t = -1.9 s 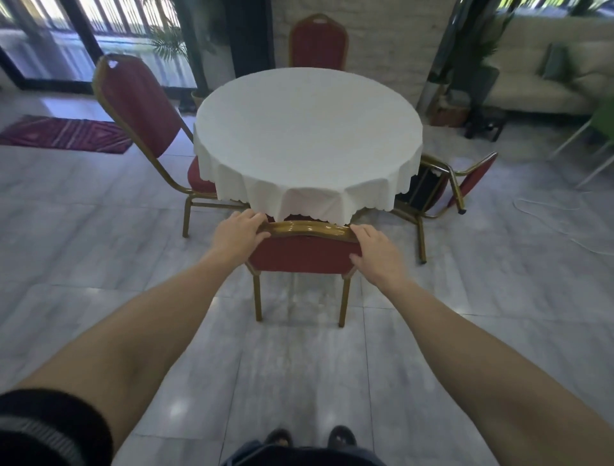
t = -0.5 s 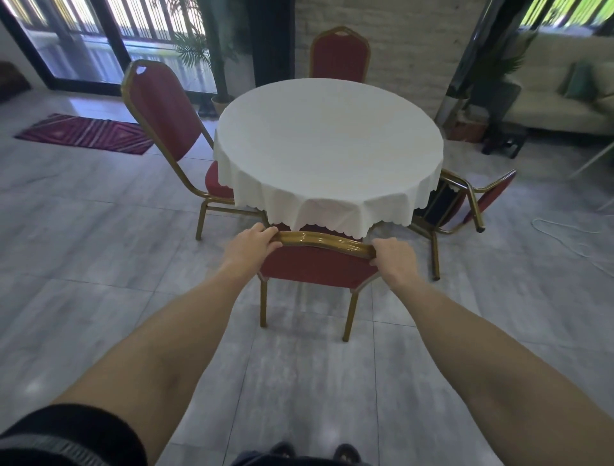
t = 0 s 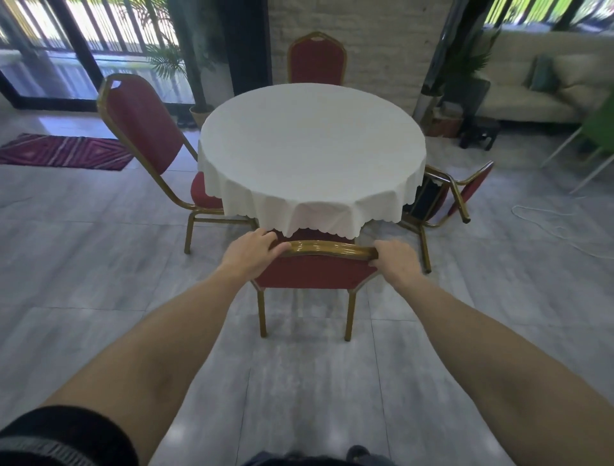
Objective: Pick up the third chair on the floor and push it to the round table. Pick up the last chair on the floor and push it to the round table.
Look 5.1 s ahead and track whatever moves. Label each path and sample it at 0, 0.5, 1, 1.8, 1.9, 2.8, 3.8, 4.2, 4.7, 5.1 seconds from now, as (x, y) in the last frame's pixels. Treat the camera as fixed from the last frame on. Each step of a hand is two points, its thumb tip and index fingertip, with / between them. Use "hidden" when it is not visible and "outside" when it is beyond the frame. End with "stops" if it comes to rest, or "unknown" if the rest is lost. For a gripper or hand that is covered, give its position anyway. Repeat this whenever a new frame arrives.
red banquet chair with gold frame: (312, 272) (341, 271) stops
red banquet chair with gold frame: (441, 197) (441, 197) (441, 197) (441, 197) (441, 197) (441, 197) (440, 193) (444, 187) (473, 161) (492, 134)
left hand: (288, 242)/(276, 243) (393, 212)/(380, 196) (511, 186)/(488, 173) (538, 136)/(523, 130) (537, 133)/(523, 127) (516, 122)/(501, 122) (481, 174)/(476, 171) (486, 168)/(481, 166) (513, 127)/(504, 127) (539, 88)/(531, 89)
right hand: (370, 260)/(376, 255) (469, 239)/(494, 218) (579, 214)/(601, 197) (581, 158)/(591, 149) (578, 153)/(587, 144) (541, 127)/(537, 120) (497, 163)/(489, 159) (504, 155)/(500, 154) (527, 115)/(522, 116) (543, 78)/(535, 77)

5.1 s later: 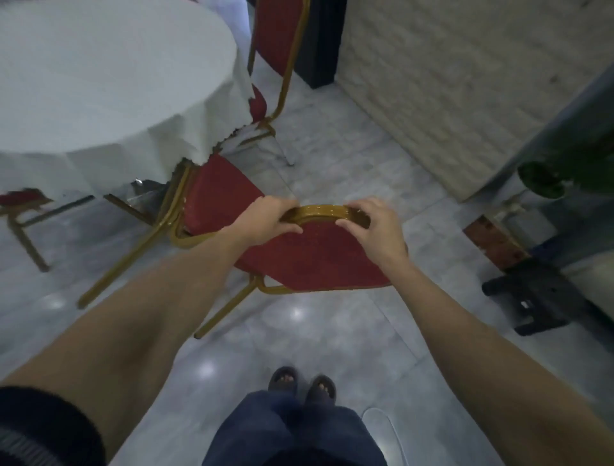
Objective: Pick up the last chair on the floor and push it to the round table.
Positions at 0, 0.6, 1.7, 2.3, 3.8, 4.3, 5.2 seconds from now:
red banquet chair with gold frame: (269, 245) (222, 251) (213, 285) (224, 290) (191, 208) (173, 220) (186, 212)
left hand: (305, 231)/(296, 218) (192, 283)/(170, 282) (179, 362)/(182, 324) (167, 380)/(178, 336) (100, 215)/(109, 173) (60, 228)/(67, 189) (97, 201)/(97, 194)
right hand: (337, 221)/(346, 210) (299, 216)/(300, 198) (268, 268)/(265, 251) (299, 295)/(295, 261) (222, 161)/(220, 139) (193, 167)/(203, 158) (213, 162)/(217, 152)

